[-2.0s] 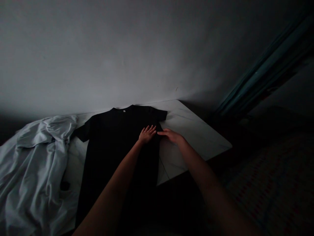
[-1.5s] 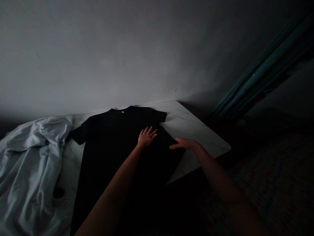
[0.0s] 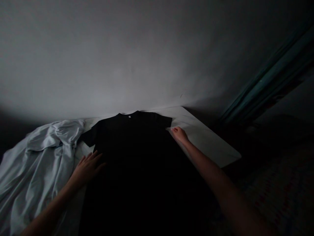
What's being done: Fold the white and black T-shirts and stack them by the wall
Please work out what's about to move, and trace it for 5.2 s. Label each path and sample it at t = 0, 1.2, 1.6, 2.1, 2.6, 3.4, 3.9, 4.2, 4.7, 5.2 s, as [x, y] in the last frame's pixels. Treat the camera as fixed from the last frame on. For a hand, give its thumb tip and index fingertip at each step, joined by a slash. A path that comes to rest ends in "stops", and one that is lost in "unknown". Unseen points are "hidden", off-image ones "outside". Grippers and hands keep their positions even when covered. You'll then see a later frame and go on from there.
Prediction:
black T-shirt: [136, 157] [133, 149] [137, 155] [137, 155] [137, 155] [137, 155] [137, 155] [137, 155] [137, 149] [139, 156]
left hand: [101, 165]/[103, 155] [105, 119]/[104, 119] [120, 130]/[119, 124] [124, 143]/[121, 136] [132, 155]/[130, 146] [116, 191]/[112, 175] [127, 145]/[125, 138] [126, 133]/[121, 128] [118, 120]/[115, 116] [117, 122]/[114, 119]
right hand: [172, 130]/[173, 131] [150, 110]/[151, 110] [138, 127]/[138, 122] [142, 135]/[144, 130] [136, 152]/[136, 144] [170, 170]/[169, 157] [144, 147]/[142, 139] [144, 130]/[145, 125] [143, 115]/[145, 112] [139, 117]/[142, 114]

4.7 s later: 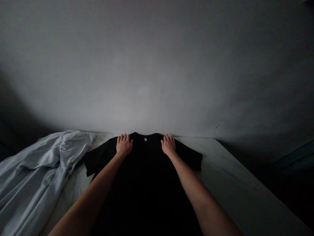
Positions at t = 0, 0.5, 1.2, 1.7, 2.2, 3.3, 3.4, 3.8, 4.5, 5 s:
black T-shirt: [146, 184] [146, 190] [146, 190] [146, 190] [151, 196] [138, 182] [139, 181] [138, 185] [150, 191] [149, 187]
left hand: [132, 141]/[129, 135] [131, 144]/[128, 138] outside unknown
right hand: [162, 141]/[165, 137] [157, 143]/[161, 138] outside outside outside [203, 153]/[203, 153] [204, 154]/[203, 153] [206, 156]/[199, 153] [159, 148]/[159, 141] [149, 143]/[148, 140]

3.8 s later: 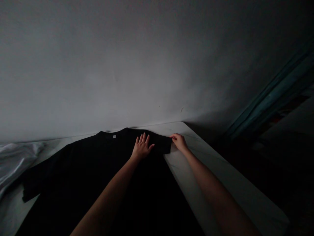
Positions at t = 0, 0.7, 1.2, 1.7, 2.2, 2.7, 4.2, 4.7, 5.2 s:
black T-shirt: [112, 185] [122, 187] [121, 184] [119, 186] [108, 195] [122, 192] [134, 208] [134, 203] [130, 203]
left hand: [153, 145]/[148, 136] [110, 147]/[110, 139] [111, 142]/[114, 137] [101, 142]/[96, 135] [63, 172]/[56, 164] outside outside outside outside
right hand: [172, 139]/[167, 138] [129, 142]/[129, 135] [118, 139]/[117, 136] [125, 135]/[131, 130] [99, 144]/[99, 144] [51, 169]/[42, 166] [112, 139]/[111, 141] unknown

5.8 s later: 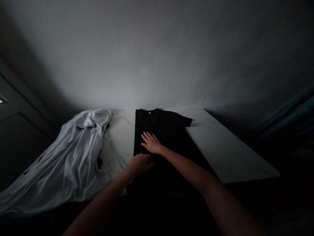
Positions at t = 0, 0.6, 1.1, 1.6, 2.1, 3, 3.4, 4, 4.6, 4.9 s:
black T-shirt: [164, 149] [161, 144] [159, 143] [159, 147] [159, 146] [159, 147] [162, 147] [166, 149] [168, 154] [168, 155]
left hand: [151, 163]/[150, 163] [138, 111]/[140, 109] [140, 112]/[142, 112] [145, 118]/[145, 114] [147, 118]/[146, 114] [147, 119]/[145, 115] [148, 124]/[149, 119] [139, 160]/[145, 149] [136, 207]/[137, 196] [133, 209]/[139, 209]
right hand: [142, 144]/[141, 136] [137, 131]/[140, 125] [147, 120]/[148, 119] [159, 118]/[157, 116] [156, 119]/[156, 118] [157, 119]/[158, 117] [152, 118]/[151, 116] [144, 174]/[138, 159] [145, 195]/[142, 194] [153, 201]/[149, 202]

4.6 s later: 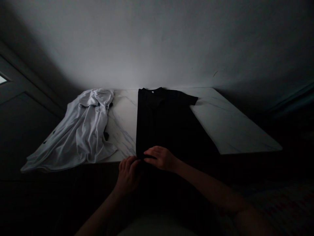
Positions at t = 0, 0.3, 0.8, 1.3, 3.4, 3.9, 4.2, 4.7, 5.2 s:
black T-shirt: [169, 128] [169, 128] [169, 127] [165, 119] [165, 118] [161, 118] [159, 120] [158, 118] [156, 113]
left hand: [140, 169]/[140, 162] [137, 170]/[142, 170] [142, 139]/[148, 133] [152, 115]/[150, 108] [189, 91]/[186, 91] unknown
right hand: [147, 161]/[145, 160] [154, 165]/[151, 166] [142, 153]/[141, 138] [153, 141]/[148, 143] [196, 121]/[195, 121] [176, 126]/[172, 126] [174, 124]/[170, 124] [168, 128]/[171, 126] [166, 106]/[166, 101]

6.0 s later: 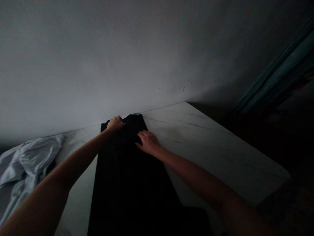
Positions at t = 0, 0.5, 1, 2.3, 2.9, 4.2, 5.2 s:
black T-shirt: [129, 164] [126, 167] [129, 168] [129, 167] [132, 183] [127, 181] [129, 173]
right hand: [136, 144]/[137, 137] [127, 144]/[130, 136] [135, 139]/[133, 136] [138, 144]/[134, 140] [162, 191]/[160, 186] [162, 213]/[151, 199] outside

